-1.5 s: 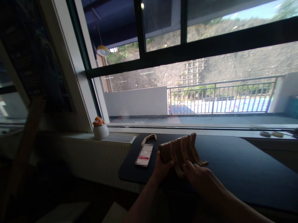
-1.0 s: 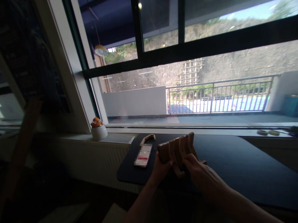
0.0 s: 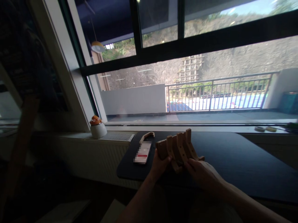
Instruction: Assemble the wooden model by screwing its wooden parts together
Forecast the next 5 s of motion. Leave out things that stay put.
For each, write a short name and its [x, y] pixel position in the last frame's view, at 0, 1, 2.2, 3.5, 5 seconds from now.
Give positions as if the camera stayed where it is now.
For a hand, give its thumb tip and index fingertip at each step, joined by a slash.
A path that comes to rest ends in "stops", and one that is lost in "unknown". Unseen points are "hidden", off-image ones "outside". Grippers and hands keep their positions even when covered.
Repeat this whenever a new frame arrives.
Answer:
black-handled screwdriver: hidden [193, 158] [192, 161] [208, 159] [178, 170]
left hand: [171, 157]/[164, 150] [168, 151]/[165, 148] [168, 153]/[165, 149] stops
right hand: [186, 164]/[187, 172] [189, 162]/[187, 161] [191, 165]/[191, 165] [203, 161]/[204, 157] [181, 173]/[179, 173]

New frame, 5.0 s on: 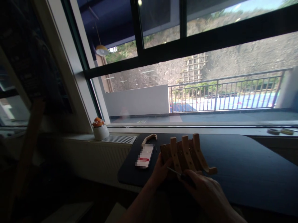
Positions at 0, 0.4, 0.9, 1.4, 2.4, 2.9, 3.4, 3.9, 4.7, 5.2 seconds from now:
black-handled screwdriver: [182, 176] [183, 176] [205, 162] [200, 157] hidden hidden hidden hidden hidden hidden
left hand: [172, 158]/[168, 153] [171, 158]/[168, 153] [177, 165]/[168, 154] [176, 166]/[168, 154] [176, 164]/[169, 154] stops
right hand: [185, 180]/[183, 179] [189, 180]/[186, 177] [208, 165]/[206, 164] [210, 161]/[203, 162] [200, 156]/[199, 159] [198, 152]/[203, 155] [199, 152]/[202, 154] [202, 154]/[198, 152] [200, 152]/[194, 150] [198, 151]/[199, 152]

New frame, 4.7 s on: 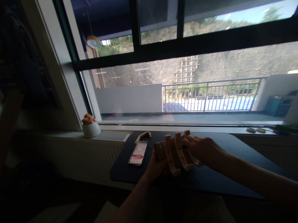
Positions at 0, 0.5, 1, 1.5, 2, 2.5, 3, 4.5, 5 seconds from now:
black-handled screwdriver: hidden hidden [192, 151] [182, 132] [179, 136] [196, 159] [199, 159] [194, 160] [194, 159]
right hand: [192, 148]/[187, 146] [191, 147]/[191, 147] [192, 148]/[200, 156] [179, 136]/[180, 134] [178, 138]/[179, 137] [192, 160]/[188, 156] [202, 164]/[198, 161] [205, 166]/[198, 167] [202, 167]/[195, 163]

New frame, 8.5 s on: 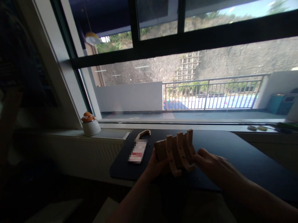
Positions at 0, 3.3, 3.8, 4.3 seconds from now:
wooden rack with three curved hooks: [177, 152] [182, 156] stops
black-handled screwdriver: [195, 156] hidden hidden [200, 137]
left hand: [168, 159]/[163, 149] [168, 147]/[169, 148] [169, 149]/[170, 149] [174, 150]/[174, 147]

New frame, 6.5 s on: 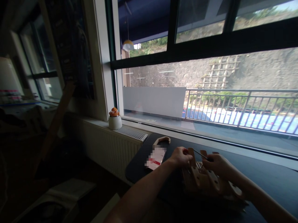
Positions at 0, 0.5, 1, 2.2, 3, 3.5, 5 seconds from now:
black-handled screwdriver: [204, 157] [203, 157] [198, 159] [208, 160] [212, 154] [206, 156] [200, 150]
left hand: [193, 158]/[190, 154] [192, 158]/[190, 154] [190, 157]/[190, 153] [195, 166]/[196, 166] [198, 167]/[199, 166] [197, 167]/[198, 166] [195, 166]/[195, 165]
right hand: [202, 160]/[206, 166] [198, 159]/[202, 165] [191, 162]/[198, 168] [207, 163]/[203, 162] [210, 155]/[208, 155] [205, 155]/[205, 156] [198, 146]/[194, 143]

